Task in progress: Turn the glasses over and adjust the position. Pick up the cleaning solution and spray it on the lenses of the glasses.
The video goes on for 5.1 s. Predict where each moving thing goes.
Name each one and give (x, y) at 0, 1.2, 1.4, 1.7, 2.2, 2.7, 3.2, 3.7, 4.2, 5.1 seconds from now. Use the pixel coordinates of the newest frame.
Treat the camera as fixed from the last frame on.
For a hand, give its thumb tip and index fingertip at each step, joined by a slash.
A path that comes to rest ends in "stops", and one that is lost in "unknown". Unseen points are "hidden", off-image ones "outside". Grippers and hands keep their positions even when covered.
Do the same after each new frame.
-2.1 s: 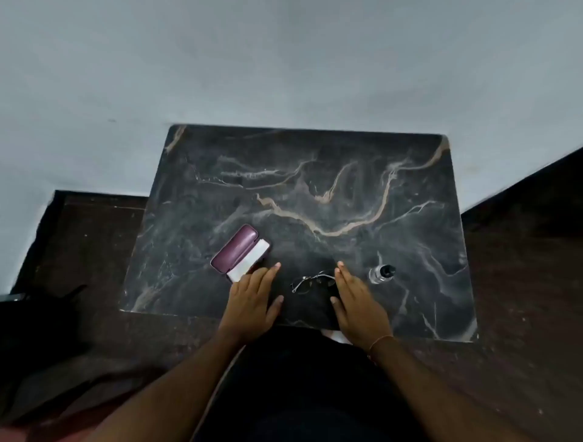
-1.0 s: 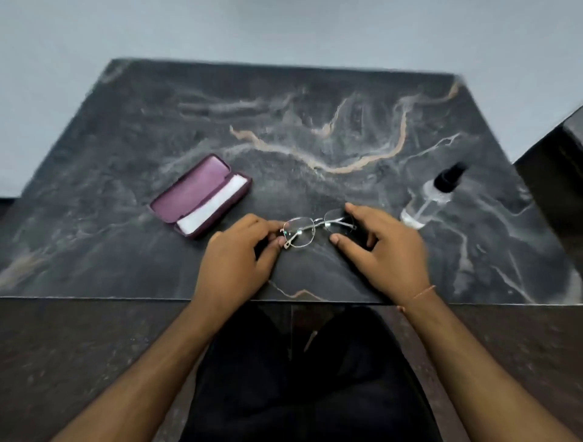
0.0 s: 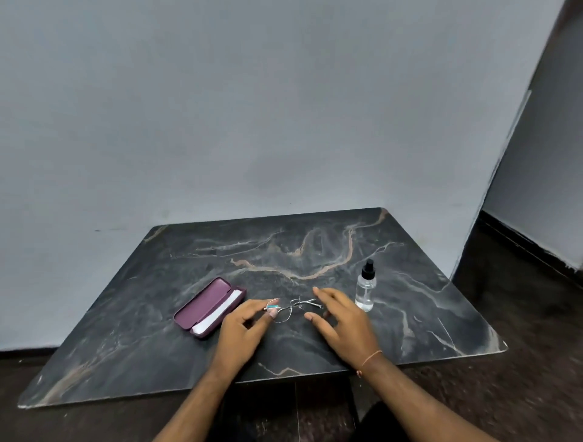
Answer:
metal-framed eyeglasses: (294, 306) (291, 303) (290, 302) (286, 302) (286, 301) (293, 302) (311, 302) (305, 299) (301, 294) (289, 294)
clear spray bottle with black nozzle: (365, 288) (365, 288) (365, 288) (365, 288) (365, 288) (365, 288) (365, 288) (365, 288) (365, 288) (300, 314)
left hand: (273, 313)/(277, 302) (271, 300)/(276, 293) (271, 301)/(277, 295) (267, 299)/(272, 293) (264, 298)/(268, 291) (260, 311)/(275, 298) (279, 309)/(289, 304) (272, 303)/(280, 304) (269, 300)/(277, 302) (264, 297)/(271, 299)
right hand: (308, 312)/(314, 288) (304, 308)/(310, 292) (306, 307)/(313, 291) (314, 305)/(314, 291) (323, 297)/(316, 288) (325, 295)/(319, 284) (337, 293)/(329, 283) (338, 296)/(334, 282) (351, 288)/(376, 256) (282, 319)/(290, 281)

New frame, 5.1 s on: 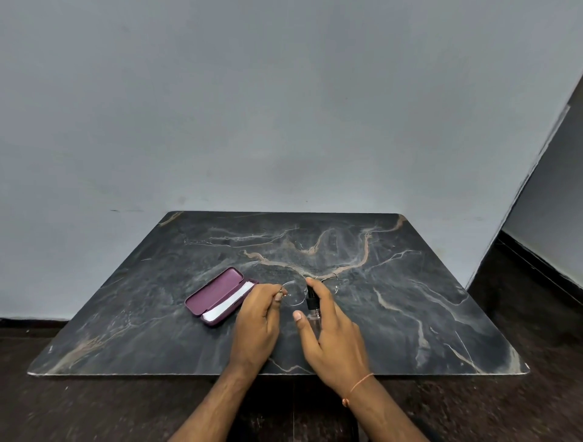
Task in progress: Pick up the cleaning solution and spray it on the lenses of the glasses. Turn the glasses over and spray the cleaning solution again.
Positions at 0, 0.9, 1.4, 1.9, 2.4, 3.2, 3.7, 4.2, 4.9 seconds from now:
metal-framed eyeglasses: (303, 291) (309, 288) (310, 287) (309, 288) (309, 286) (309, 287) (309, 288) (307, 288) (337, 297)
clear spray bottle with black nozzle: (314, 313) (355, 301) (354, 302) (345, 304) (346, 308) (344, 308) (386, 297) stops
left hand: (279, 292)/(286, 294) (278, 291)/(285, 295) (278, 291)/(285, 294) (277, 291)/(285, 293) (277, 290)/(286, 293) (277, 291)/(285, 295) (278, 291)/(286, 295) (272, 288)/(283, 288) (290, 285)/(305, 272)
right hand: (297, 315)/(309, 278) (340, 301)/(358, 269) (337, 303)/(350, 261) (330, 306)/(331, 270) (328, 310)/(330, 275) (329, 303)/(341, 268) (373, 292)/(385, 275) (383, 301)/(400, 289) (302, 276)/(293, 282)

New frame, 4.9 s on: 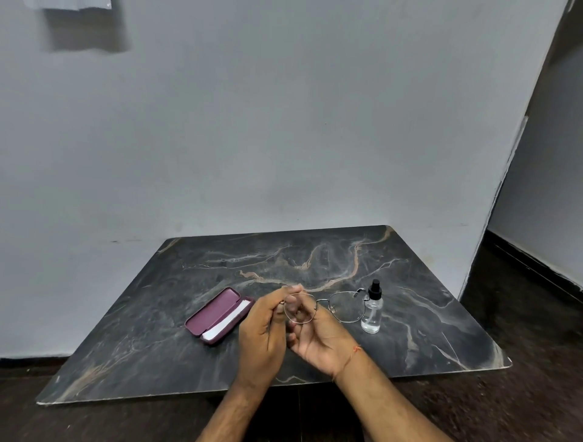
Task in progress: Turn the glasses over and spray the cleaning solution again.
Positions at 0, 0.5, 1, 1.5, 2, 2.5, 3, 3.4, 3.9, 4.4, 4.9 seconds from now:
metal-framed eyeglasses: (323, 305) (297, 323) (295, 318) (300, 316) (301, 323) (297, 309) (302, 302) (305, 303) (301, 305) (297, 306) (305, 304)
clear spray bottle with black nozzle: (372, 309) (372, 309) (372, 309) (372, 309) (372, 309) (372, 309) (373, 305) (353, 322) (313, 322) (306, 325) (305, 326)
left hand: (278, 297)/(291, 284) (276, 306)/(284, 280) (270, 315)/(282, 313) (284, 323)/(286, 315) (274, 330)/(275, 324) (275, 316)/(277, 308) (283, 314)/(285, 304) stops
right hand: (291, 289)/(284, 296) (314, 257)/(305, 260) (330, 253)/(325, 260) (334, 265)/(335, 275) (342, 276)/(342, 290) (349, 302)/(356, 287) (360, 310)/(386, 276) (344, 328)/(355, 284) (298, 325)/(299, 287) (296, 328)/(291, 292) (295, 331)/(288, 296)

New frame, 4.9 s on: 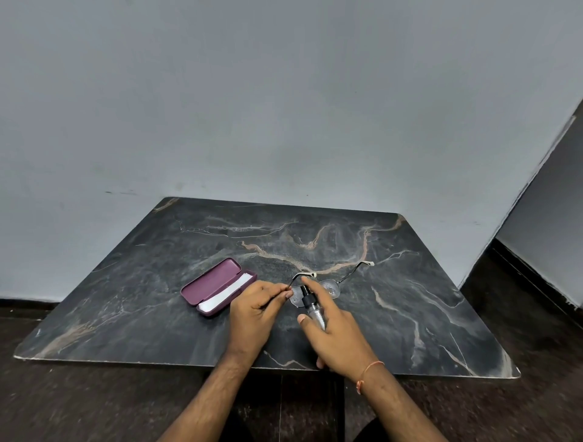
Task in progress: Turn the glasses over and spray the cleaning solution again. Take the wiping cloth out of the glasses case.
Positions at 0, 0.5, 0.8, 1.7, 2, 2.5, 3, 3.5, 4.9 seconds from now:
clear spray bottle with black nozzle: (315, 313) (326, 314) (351, 310) (337, 311) (314, 316) (365, 309) (393, 290) stops
right hand: (302, 316)/(300, 279) (312, 303)/(320, 272) (330, 301)/(342, 269) (320, 306)/(327, 270) (299, 315)/(301, 283) (355, 303)/(361, 285) (378, 289)/(396, 269) (389, 272)/(365, 310) (349, 315)/(350, 328)

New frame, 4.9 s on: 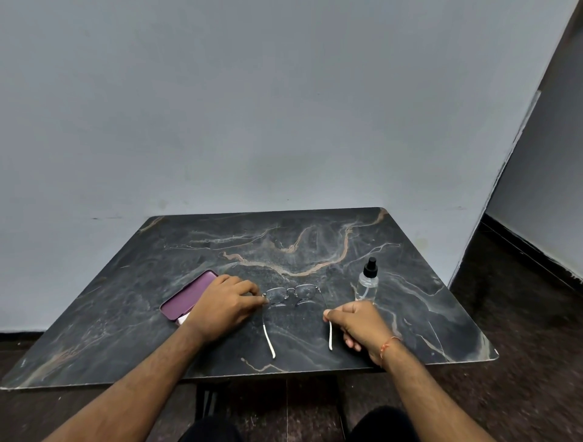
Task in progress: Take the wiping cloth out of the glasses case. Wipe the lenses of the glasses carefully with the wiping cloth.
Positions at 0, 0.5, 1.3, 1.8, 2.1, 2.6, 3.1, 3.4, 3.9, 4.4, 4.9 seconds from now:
white wiping cloth: (184, 318) (184, 318) (184, 318) (184, 315) (182, 314) (209, 297) (269, 323) (284, 321) (295, 307) (314, 317) (309, 320)
left hand: (257, 305)/(267, 301) (201, 308)/(205, 292) (203, 315)/(194, 297) (202, 317)/(193, 297) (202, 315)/(191, 295) (196, 312)/(189, 297) (265, 300)/(265, 272) (286, 298)/(289, 289) (285, 289)/(287, 286) (251, 316)/(256, 287) (271, 307)/(270, 302)
right hand: (325, 314)/(328, 326) (329, 306)/(334, 302) (210, 300)/(212, 298) (210, 309)/(219, 296) (208, 302)/(215, 297) (239, 282)/(240, 287) (281, 298)/(284, 298) (290, 295)/(294, 295) (295, 304)/(295, 287) (314, 316)/(315, 313) (312, 321)/(314, 316)

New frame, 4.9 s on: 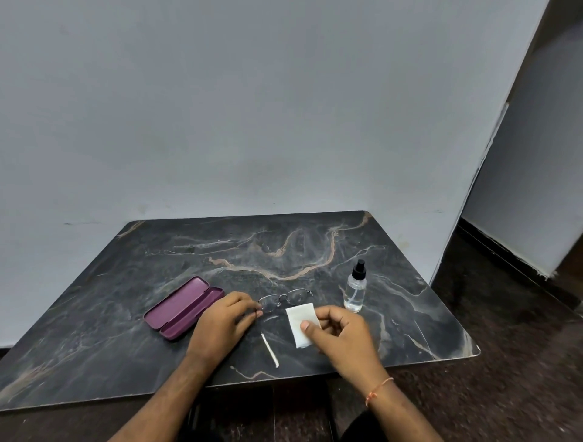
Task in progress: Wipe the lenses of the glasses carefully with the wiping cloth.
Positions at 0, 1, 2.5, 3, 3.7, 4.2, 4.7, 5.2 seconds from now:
white wiping cloth: (302, 324) (276, 314) (276, 314) (274, 316) (273, 322) (272, 315) (274, 314) (268, 316)
left hand: (260, 313)/(259, 308) (258, 323)/(258, 324) stops
right hand: (304, 325)/(305, 320) (276, 319)/(270, 312) (276, 313)/(269, 302) (273, 314)/(267, 307) (271, 325)/(270, 328) (273, 312)/(270, 313) (275, 311)/(271, 309) (268, 316)/(260, 303)

